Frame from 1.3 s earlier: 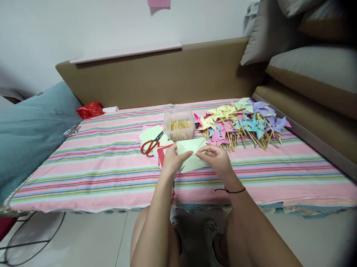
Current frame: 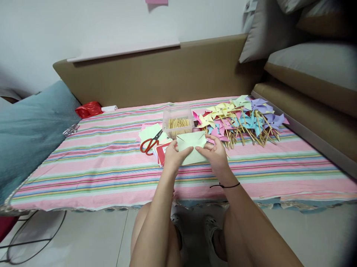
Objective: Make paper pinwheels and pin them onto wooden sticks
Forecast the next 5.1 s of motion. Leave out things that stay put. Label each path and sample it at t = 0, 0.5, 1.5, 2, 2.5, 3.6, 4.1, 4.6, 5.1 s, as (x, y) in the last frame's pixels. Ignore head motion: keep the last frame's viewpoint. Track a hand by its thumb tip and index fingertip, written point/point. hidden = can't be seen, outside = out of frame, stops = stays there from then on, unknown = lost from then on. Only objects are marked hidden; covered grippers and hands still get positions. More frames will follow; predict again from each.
light green paper pinwheel: (193, 148) (190, 152) (191, 161) (192, 161) (192, 161) (192, 153) stops
left hand: (195, 147)/(188, 140) (184, 139)/(179, 138) (190, 154)/(189, 144) (192, 159)/(191, 150) (192, 157)/(192, 154) (191, 149)/(175, 146) (194, 148)/(178, 144) (195, 149)/(179, 143) (195, 152)/(181, 144)
right hand: (196, 146)/(205, 137) (194, 150)/(202, 138) (193, 158)/(197, 143) (194, 159)/(197, 143) (194, 159)/(197, 143) (196, 148)/(202, 138) stops

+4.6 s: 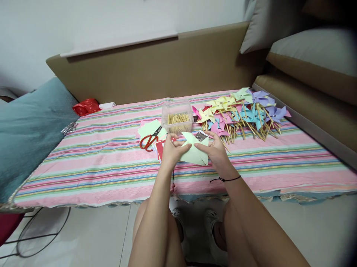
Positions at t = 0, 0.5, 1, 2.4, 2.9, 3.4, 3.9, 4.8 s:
light green paper pinwheel: (194, 148) (194, 148) (194, 149) (193, 148) (193, 148) (194, 149) (193, 148) (186, 141)
left hand: (194, 144)/(177, 138) (194, 146)/(180, 140) (195, 147)/(180, 139) (191, 144)/(178, 138) (193, 147)/(178, 138) (194, 148)/(179, 139) (193, 148)/(178, 138) (183, 139)/(166, 135)
right hand: (194, 143)/(204, 133) (194, 145)/(203, 132) (194, 145)/(203, 132) (194, 146)/(202, 133) (193, 147)/(202, 134) (195, 144)/(203, 130) (193, 145)/(203, 131) (205, 134)/(208, 131)

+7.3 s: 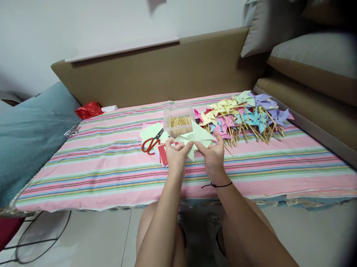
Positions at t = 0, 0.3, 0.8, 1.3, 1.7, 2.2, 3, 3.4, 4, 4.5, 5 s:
light green paper pinwheel: (195, 139) (195, 139) (197, 140) (194, 152) (194, 151) (194, 152) (189, 144) (187, 143) (186, 142) (186, 142) (192, 145)
left hand: (194, 141)/(176, 138) (194, 141)/(176, 139) (187, 138)/(174, 138) (194, 156)/(183, 147) (194, 153)/(180, 145) (192, 154)/(179, 146) (191, 148)/(176, 143) stops
right hand: (196, 141)/(214, 131) (196, 142)/(214, 131) (198, 142)/(213, 132) (195, 155)/(203, 138) (195, 152)/(202, 136) (203, 141)/(203, 142) (195, 146)/(193, 149) (196, 148)/(190, 148) (195, 149)/(186, 147) (194, 151)/(186, 148) (196, 144)/(204, 130)

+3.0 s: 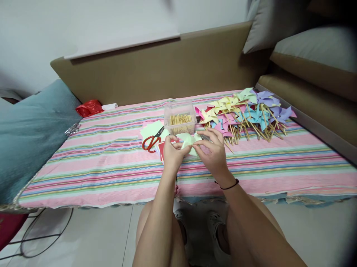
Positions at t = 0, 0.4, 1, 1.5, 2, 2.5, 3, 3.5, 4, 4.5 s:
light green paper pinwheel: (190, 142) (188, 141) (186, 139) (187, 139) (193, 143) (195, 145) (194, 146) (194, 146) (194, 145) (175, 138)
left hand: (192, 145)/(177, 141) (191, 143)/(175, 140) (189, 141)/(173, 139) (190, 142)/(174, 139) (191, 143)/(175, 139) (194, 145)/(179, 140) (196, 144)/(179, 139) (195, 144)/(178, 139) (195, 146)/(179, 138) (172, 137)/(157, 136)
right hand: (196, 143)/(194, 146) (197, 145)/(191, 146) (196, 147)/(187, 144) (195, 149)/(187, 146) (197, 141)/(205, 127) (196, 145)/(208, 130) (196, 146)/(206, 133) (195, 147)/(204, 132) (195, 148)/(204, 133) (209, 135)/(210, 137)

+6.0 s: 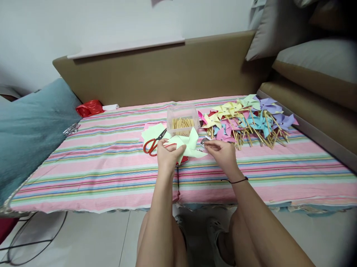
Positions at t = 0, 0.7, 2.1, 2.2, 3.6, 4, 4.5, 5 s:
light green paper pinwheel: (187, 146) (193, 145) (197, 145) (197, 145) (199, 146) stops
small metal pin: (204, 143) (201, 146) (199, 146) stops
left hand: (186, 145)/(169, 140) (191, 146)/(174, 139) (198, 147)/(181, 137) stops
right hand: (206, 146)/(204, 143) (202, 148)/(203, 146) (200, 148)/(201, 148) (200, 148)/(201, 147) (203, 148)/(217, 128) (202, 148)/(219, 126) (202, 150)/(218, 126) (202, 150)/(216, 127)

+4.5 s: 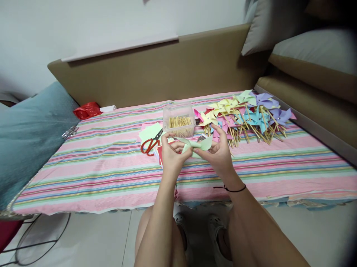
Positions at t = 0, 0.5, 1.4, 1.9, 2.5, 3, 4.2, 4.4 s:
light green paper pinwheel: (192, 146) (193, 147) (193, 146) (195, 148) (187, 149) (164, 142) (145, 140) (157, 141)
wooden stick: hidden hidden hidden hidden hidden hidden (176, 124) (184, 150)
left hand: (193, 148)/(175, 137) (193, 148)/(176, 138) (192, 146)/(175, 138) (198, 149)/(181, 139) (188, 148)/(174, 141) (161, 140)/(147, 140) (142, 139)/(138, 137) (154, 139)/(147, 136)
right hand: (195, 149)/(211, 124) (195, 149)/(209, 126) (195, 148)/(210, 125) (197, 147)/(206, 131) (200, 140)/(205, 132) (188, 134)/(193, 135) (174, 129)/(174, 125) (181, 146)/(182, 143)

